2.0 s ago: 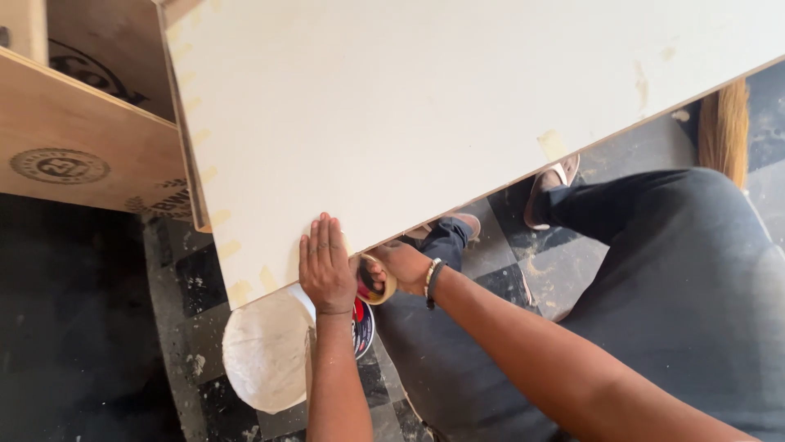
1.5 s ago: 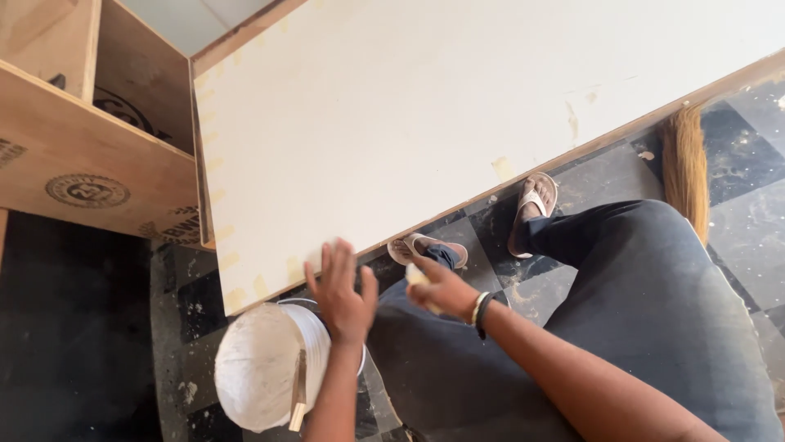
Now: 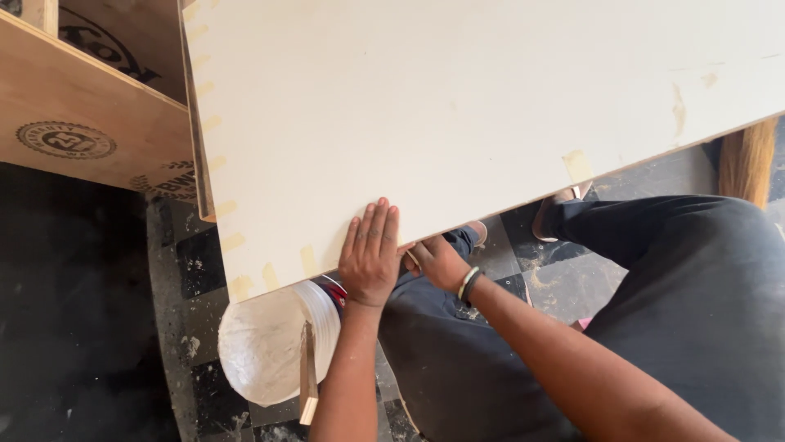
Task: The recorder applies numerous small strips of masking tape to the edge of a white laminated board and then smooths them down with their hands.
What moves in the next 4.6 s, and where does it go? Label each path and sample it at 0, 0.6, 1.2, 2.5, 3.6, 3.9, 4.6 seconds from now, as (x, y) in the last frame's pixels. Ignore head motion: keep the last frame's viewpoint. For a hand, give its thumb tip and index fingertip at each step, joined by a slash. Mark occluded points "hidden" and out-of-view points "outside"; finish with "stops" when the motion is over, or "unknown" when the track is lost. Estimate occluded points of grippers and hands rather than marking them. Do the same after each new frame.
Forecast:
masking tape roll: (411, 260) (389, 286) (422, 290) (446, 254) (478, 246) (490, 256) (481, 228)
left hand: (411, 237)/(390, 207) (390, 240)/(370, 209) (368, 227)/(366, 206) (432, 190)/(387, 168) (427, 213)/(404, 171) (497, 238)/(488, 237) (477, 178)/(436, 152)
right hand: (408, 241)/(404, 251) (384, 243)/(381, 256) (436, 256)/(416, 261) (452, 234)/(436, 230) (472, 267)/(474, 228) (486, 266)/(483, 203) (485, 210)/(473, 204)

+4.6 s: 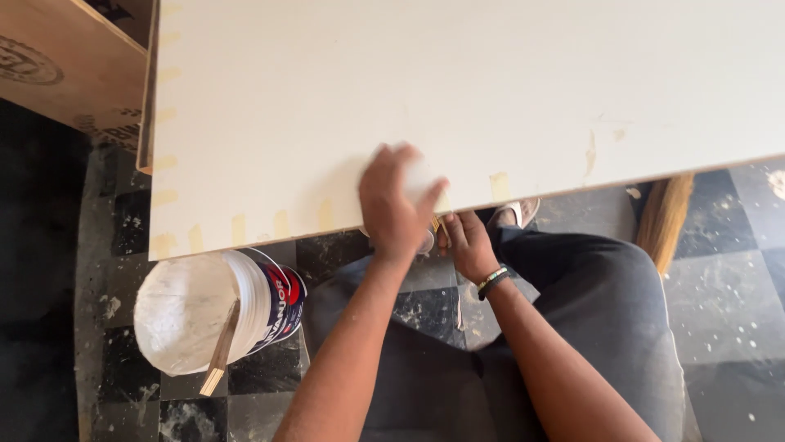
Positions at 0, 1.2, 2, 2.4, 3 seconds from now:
masking tape roll: (442, 233) (476, 235) (522, 237) (527, 242) (527, 229)
left hand: (445, 182)/(411, 148) (472, 208)/(462, 210) (516, 142)/(501, 138) (528, 202)/(521, 168) (540, 148)/(525, 153)
right hand: (449, 217)/(439, 209) (472, 250)/(475, 198) (536, 223)/(521, 222) (556, 208)/(523, 217) (541, 194)/(522, 202)

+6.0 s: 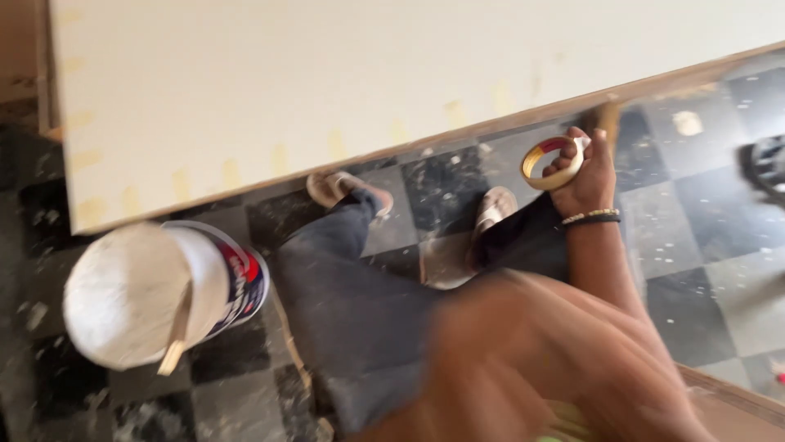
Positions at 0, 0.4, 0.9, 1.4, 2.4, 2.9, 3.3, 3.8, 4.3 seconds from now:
masking tape roll: (552, 162) (621, 155) (593, 183) (532, 225) (487, 188) (479, 194) (473, 198) (511, 233) (530, 195)
white laminated board: (392, 68) (439, 43) (449, 17) (503, 21) stops
left hand: (547, 351)/(571, 384) (192, 175)/(190, 222) (179, 145)/(174, 197) (409, 236)/(415, 250) (515, 115)/(487, 98) (515, 159)/(510, 102) (503, 135)/(509, 102) (465, 133)/(479, 108) (559, 196)/(529, 160)
right hand: (599, 134)/(572, 136) (677, 103)/(649, 102) (635, 139)/(619, 142) (550, 211)/(536, 187) (498, 170)/(485, 154) (499, 167)/(486, 170) (496, 158)/(481, 162) (509, 219)/(509, 195) (518, 220)/(533, 165)

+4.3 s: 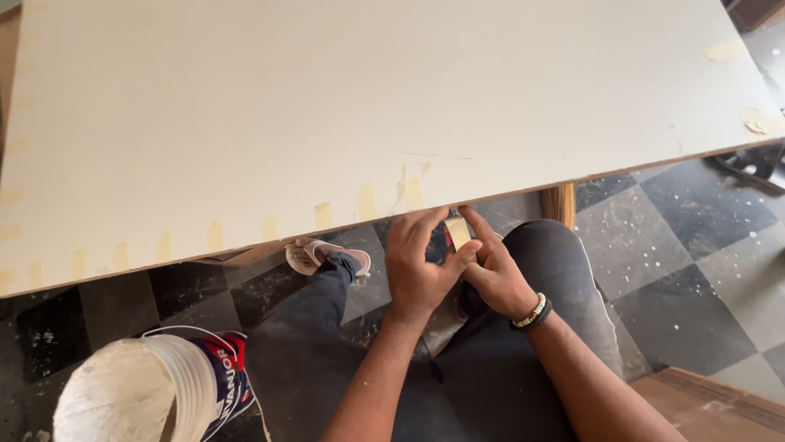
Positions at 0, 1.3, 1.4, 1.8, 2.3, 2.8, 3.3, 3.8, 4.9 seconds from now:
masking tape roll: (459, 237) hidden hidden (485, 235) (561, 217) (523, 250) (480, 262) (480, 254) (467, 272)
white laminated board: (368, 110) (368, 110) (368, 110) (368, 110) (354, 81) (351, 107) (356, 115) stops
left hand: (476, 238)/(442, 209) (479, 197)/(489, 161) (482, 193)/(490, 160) (477, 187)/(489, 158) (479, 189)/(486, 173) (433, 226)/(436, 208) (480, 246)/(454, 193) (486, 229)/(472, 227) (481, 219)/(486, 189)
right hand: (459, 260)/(464, 204) (481, 213)/(465, 215) (485, 209)/(477, 223) (532, 204)/(485, 211) (604, 169)/(573, 184) (560, 205)/(536, 226) (463, 267)/(490, 220) (472, 263)/(475, 222) (482, 232)/(479, 245)

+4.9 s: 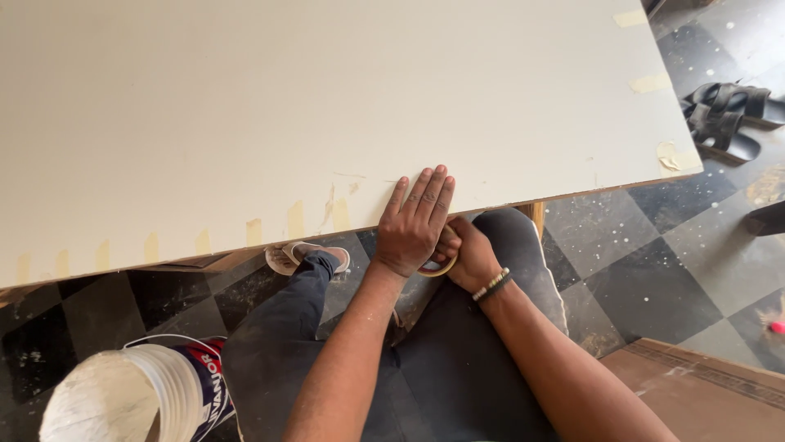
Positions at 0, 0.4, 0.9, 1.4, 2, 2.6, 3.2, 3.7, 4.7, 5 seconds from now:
masking tape roll: (438, 257) (454, 255) (499, 269) (485, 254) (490, 236) (534, 272) (541, 259) (525, 248) (520, 262) (608, 257)
left hand: (446, 204)/(450, 174) (444, 194)/(449, 172) (517, 247)/(505, 244) (509, 197)/(483, 177) (495, 189)/(501, 157) (502, 205)/(502, 168) (555, 191)/(546, 194) (563, 216)/(548, 191) (544, 186)/(552, 156) (638, 262)/(617, 229)
right hand: (452, 216)/(448, 229) (476, 224)/(457, 213) (497, 274)/(498, 216) (502, 240)/(485, 225) (503, 209)/(487, 218) (541, 257)/(545, 227) (542, 224)/(528, 230) (535, 220)/(521, 230) (540, 235)/(525, 219) (607, 272)/(615, 220)

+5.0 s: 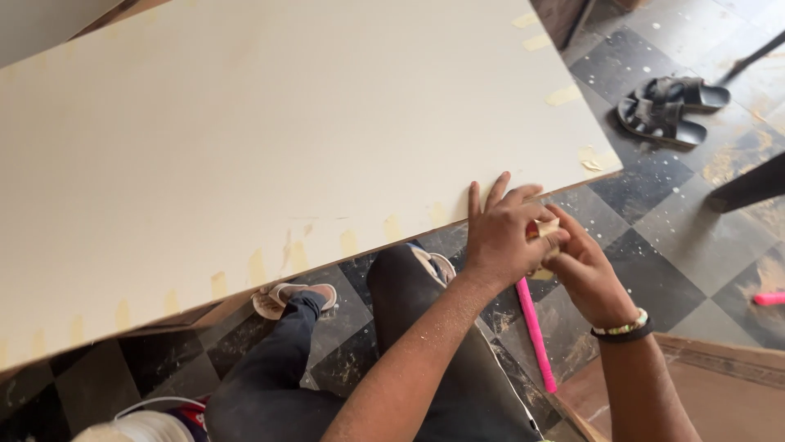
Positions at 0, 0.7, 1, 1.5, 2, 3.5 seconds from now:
masking tape roll: (543, 238) (531, 243) (523, 233) (508, 259) (559, 237) hidden
left hand: (567, 238)/(545, 211) (554, 187)/(506, 138) (546, 223)/(538, 157) (517, 190)/(525, 160) (573, 230)/(545, 187) (583, 182)/(582, 151)
right hand: (544, 252)/(547, 202) (540, 229)/(526, 220) (520, 222)/(513, 225) (511, 220)/(503, 225) (568, 247)/(570, 201) (566, 197)/(557, 177)

